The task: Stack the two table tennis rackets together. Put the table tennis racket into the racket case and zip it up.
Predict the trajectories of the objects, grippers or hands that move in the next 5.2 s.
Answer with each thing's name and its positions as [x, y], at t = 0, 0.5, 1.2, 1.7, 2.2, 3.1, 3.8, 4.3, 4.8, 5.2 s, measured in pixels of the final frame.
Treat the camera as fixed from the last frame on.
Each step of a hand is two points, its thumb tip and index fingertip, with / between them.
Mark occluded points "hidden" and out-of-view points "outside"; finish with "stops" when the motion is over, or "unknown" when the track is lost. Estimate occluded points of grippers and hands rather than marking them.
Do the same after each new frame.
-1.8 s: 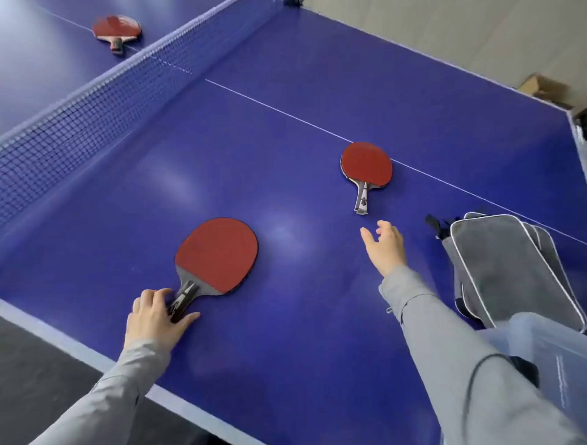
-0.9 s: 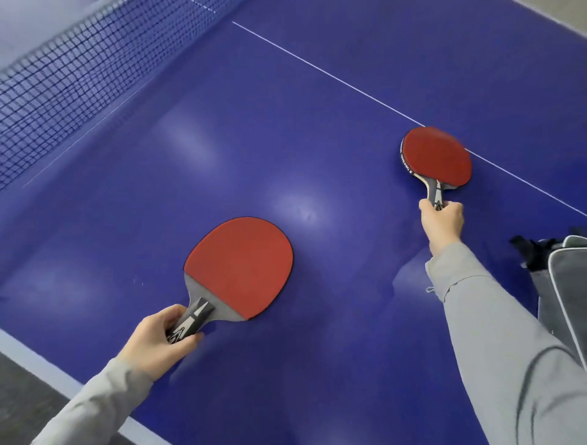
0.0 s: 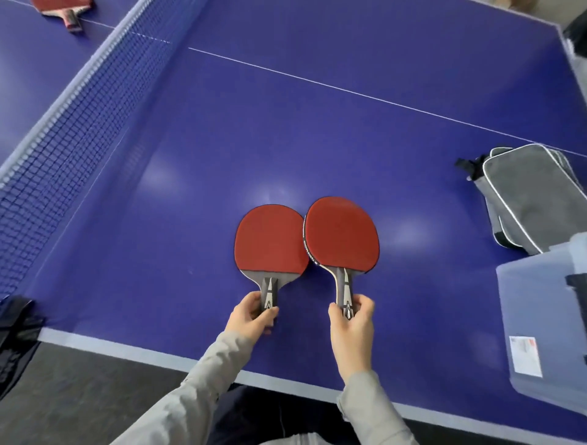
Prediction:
red table tennis racket: [271, 248] [252, 254] [248, 251] [159, 241] [99, 239] stops
red table tennis racket: [341, 241] [276, 240] [275, 240] [188, 225] [129, 222] stops
left hand: [275, 310]/[273, 302] [258, 299]/[273, 297] [276, 295]/[269, 298] [176, 285]/[176, 287] [103, 278]/[107, 273] [148, 289]/[108, 262] [348, 291]/[335, 240] [552, 330]/[518, 268] outside outside/[570, 230]
right hand: [333, 304]/[346, 300] [264, 303]/[279, 297] [294, 313]/[307, 293] [298, 318]/[316, 288] [298, 319]/[317, 287] [303, 318]/[324, 287] [441, 318]/[465, 288] outside outside outside

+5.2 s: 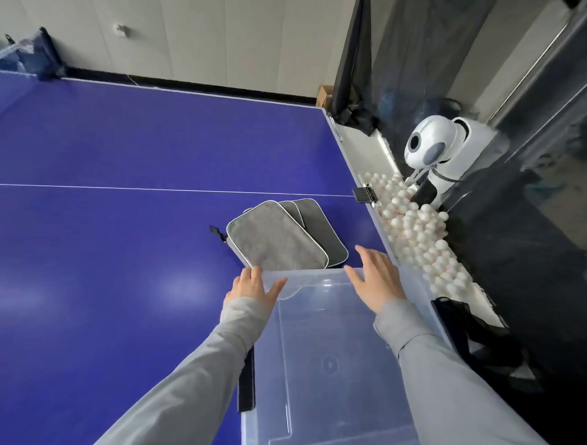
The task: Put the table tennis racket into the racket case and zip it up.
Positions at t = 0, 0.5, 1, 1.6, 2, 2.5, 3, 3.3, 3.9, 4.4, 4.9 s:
gray zippered racket case: [274, 239] [274, 244] [279, 234] [266, 200] [122, 289] outside outside outside outside outside outside
left hand: [283, 276]/[259, 271] [281, 278]/[256, 274] [281, 278]/[255, 274] [199, 229]/[200, 229] [48, 289]/[16, 284] outside outside outside outside outside outside
right hand: [348, 264]/[358, 244] [305, 246]/[322, 243] [304, 229]/[317, 221] [316, 215]/[327, 209] [185, 308]/[198, 289] outside outside outside outside outside outside

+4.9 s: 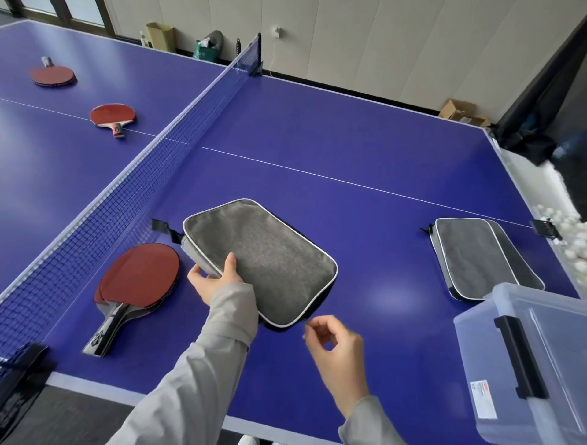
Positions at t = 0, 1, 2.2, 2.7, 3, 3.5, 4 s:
gray zippered racket case: [260, 260] [311, 294] [314, 322] [300, 328] stops
left hand: [228, 254]/[205, 261] [273, 271]/[262, 265] [239, 327]/[236, 301] [228, 326]/[222, 304] [227, 327]/[218, 305] [206, 326]/[192, 306] [127, 334]/[95, 325]
right hand: [307, 329]/[306, 331] [379, 284]/[362, 283] [378, 335]/[381, 325] [364, 352]/[378, 346] [362, 357]/[381, 351] [358, 364]/[373, 343] [354, 363]/[372, 341]

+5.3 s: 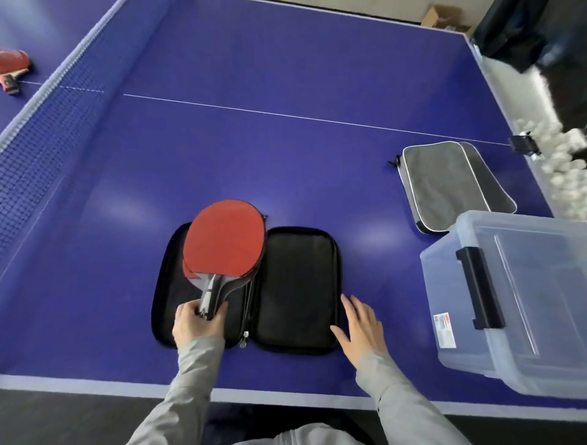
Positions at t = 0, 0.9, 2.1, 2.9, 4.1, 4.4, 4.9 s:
red table tennis racket: [194, 266] [272, 279] [278, 282] hidden hidden hidden hidden
red table tennis racket: [223, 244] [297, 262] [303, 265] hidden hidden hidden hidden
gray zippered racket case: [252, 288] [252, 288] [253, 283] [303, 278] [309, 287] [310, 288] [307, 262]
left hand: [224, 303]/[209, 310] [305, 317]/[287, 316] [180, 313]/[161, 312] [331, 341]/[336, 315] [293, 280]/[279, 284] [297, 279]/[282, 269] [292, 258]/[270, 262]
right hand: [333, 321]/[346, 291] [335, 325]/[346, 296] [335, 326]/[346, 297] [359, 280]/[351, 281] [345, 295]/[352, 278] [348, 293]/[351, 277] [358, 303]/[366, 292]

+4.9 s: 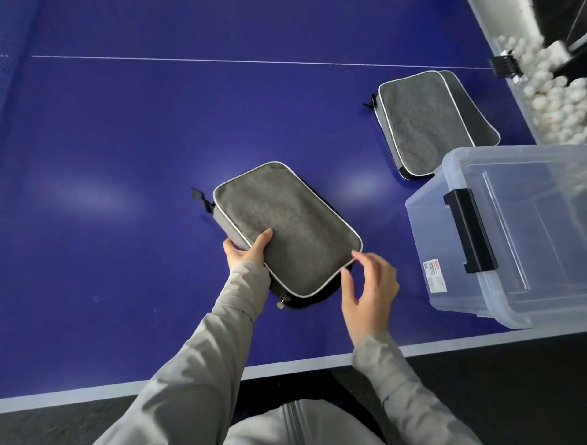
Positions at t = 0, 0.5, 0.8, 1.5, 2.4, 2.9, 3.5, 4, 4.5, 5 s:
gray zippered racket case: [287, 229] [260, 209] [256, 209] [268, 221] [271, 269] [293, 276] [267, 280] [96, 282] [11, 283] [25, 285]
left hand: [269, 228]/[246, 235] [250, 213]/[226, 230] [243, 211]/[219, 227] [239, 223]/[220, 220] [253, 282]/[245, 229] [287, 278]/[281, 223] [257, 289]/[235, 243] [68, 293]/[50, 261] outside outside
right hand: [345, 266]/[352, 253] [291, 281]/[301, 286] [300, 282]/[305, 288] [356, 239]/[362, 242] [362, 202]/[362, 199] [355, 188]/[352, 186] [316, 218]/[316, 193] [247, 274]/[262, 241] [200, 286]/[218, 249] [202, 290]/[219, 251]

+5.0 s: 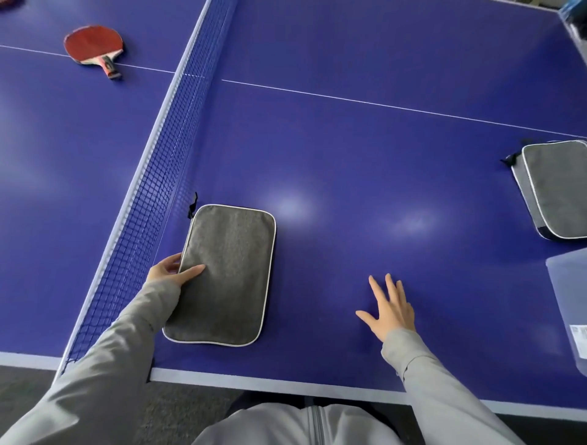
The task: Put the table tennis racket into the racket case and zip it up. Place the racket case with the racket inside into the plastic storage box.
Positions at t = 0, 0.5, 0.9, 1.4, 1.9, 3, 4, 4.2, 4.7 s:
clear plastic storage box with latched lid: [571, 307] [571, 307] [571, 307] [571, 307] [571, 307] outside [574, 299] [574, 298] [577, 292]
left hand: [204, 268]/[192, 255] [258, 263]/[236, 226] [398, 297]/[391, 252] outside outside outside outside outside outside
right hand: [358, 308]/[373, 275] [364, 308]/[383, 276] [448, 322]/[476, 294] outside outside outside outside outside outside

